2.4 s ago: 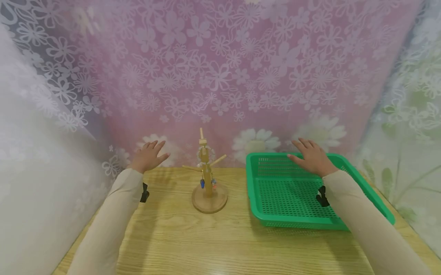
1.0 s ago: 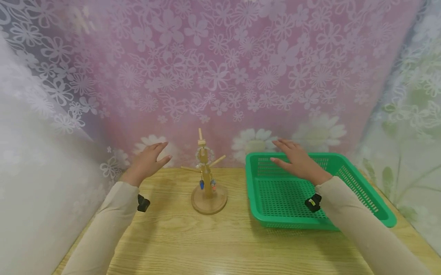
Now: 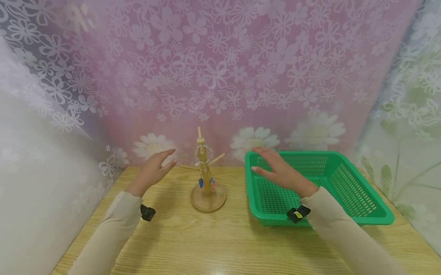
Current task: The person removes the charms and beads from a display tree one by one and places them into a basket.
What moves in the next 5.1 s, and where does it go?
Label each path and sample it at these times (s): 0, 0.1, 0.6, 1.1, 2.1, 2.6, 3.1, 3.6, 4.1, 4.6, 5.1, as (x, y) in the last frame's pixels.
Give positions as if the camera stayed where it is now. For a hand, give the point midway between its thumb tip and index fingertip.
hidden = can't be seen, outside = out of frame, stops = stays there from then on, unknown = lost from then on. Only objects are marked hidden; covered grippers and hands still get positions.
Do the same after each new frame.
left hand: (183, 155) (183, 155) (187, 157) (192, 159) (193, 163) stops
right hand: (257, 158) (255, 158) (245, 164) (230, 170) (218, 183) (218, 182) (215, 183) (215, 184) (218, 187) (218, 186) (220, 183)

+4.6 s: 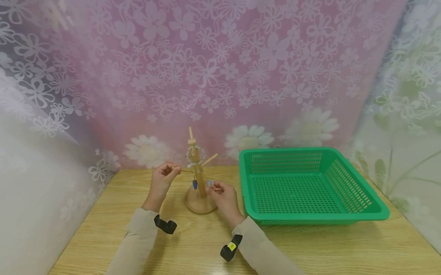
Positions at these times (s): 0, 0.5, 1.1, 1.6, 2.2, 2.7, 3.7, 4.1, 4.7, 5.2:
pink and gray figurine keychain: (210, 183) (212, 180) (213, 176) (221, 167) (228, 161) (235, 160) (262, 156) (266, 155) (278, 153) (279, 156)
right hand: (212, 187) (214, 184) (217, 180) (225, 175) (231, 167) (237, 165) (264, 161) (267, 160) (281, 157) (285, 161)

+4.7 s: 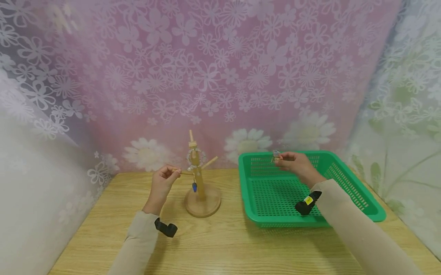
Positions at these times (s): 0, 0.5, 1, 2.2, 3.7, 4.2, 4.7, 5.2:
pink and gray figurine keychain: (277, 155) (278, 159) (275, 163) (276, 189) stops
right hand: (280, 160) (283, 163) (282, 166) (273, 162) (225, 172) (214, 165) (211, 162) (207, 160)

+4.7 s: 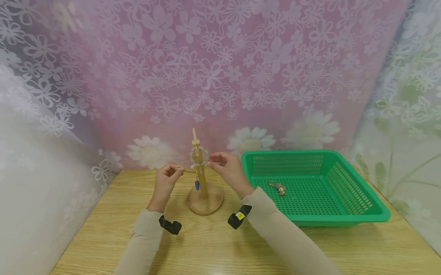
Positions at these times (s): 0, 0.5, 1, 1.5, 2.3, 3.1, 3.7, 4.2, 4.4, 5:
clear bead bracelet: (199, 157) (199, 156) (199, 157) (199, 157) (198, 158) (197, 157) (196, 158) (197, 159) (200, 160) (221, 162)
right hand: (213, 160) (210, 158) (211, 158) (210, 159) (208, 158) (204, 157) (204, 158) (205, 159) (208, 159) (228, 158)

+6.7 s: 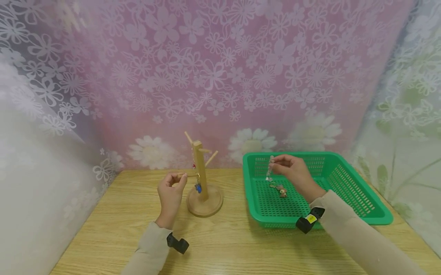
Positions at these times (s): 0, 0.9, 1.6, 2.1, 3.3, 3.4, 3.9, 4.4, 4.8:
clear bead bracelet: (270, 167) (281, 164) (281, 166) (279, 169) (283, 177) (283, 178) (284, 183) (276, 203) (276, 203)
left hand: (190, 176) (181, 161) (181, 143) (186, 136) (190, 136) (188, 137) (184, 141) stops
right hand: (274, 164) (286, 161) (286, 163) (285, 165) (287, 171) (287, 171) (288, 172) (286, 168) (278, 165)

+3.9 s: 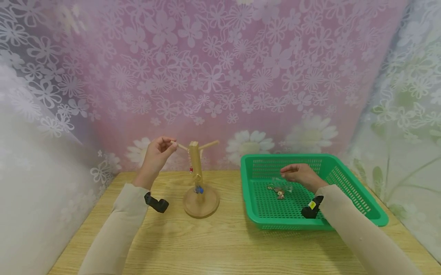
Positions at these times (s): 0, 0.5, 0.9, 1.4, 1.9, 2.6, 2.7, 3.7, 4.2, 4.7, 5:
clear bead bracelet: (281, 184) (273, 204) stops
blue charm keychain: (200, 190) (200, 190) (200, 190) (200, 190) (200, 190) (200, 190) (200, 190) (204, 186) (207, 186) stops
right hand: (285, 173) (283, 170) (275, 166) (243, 189) (215, 212) (212, 200) (212, 199) (207, 191) (210, 192) stops

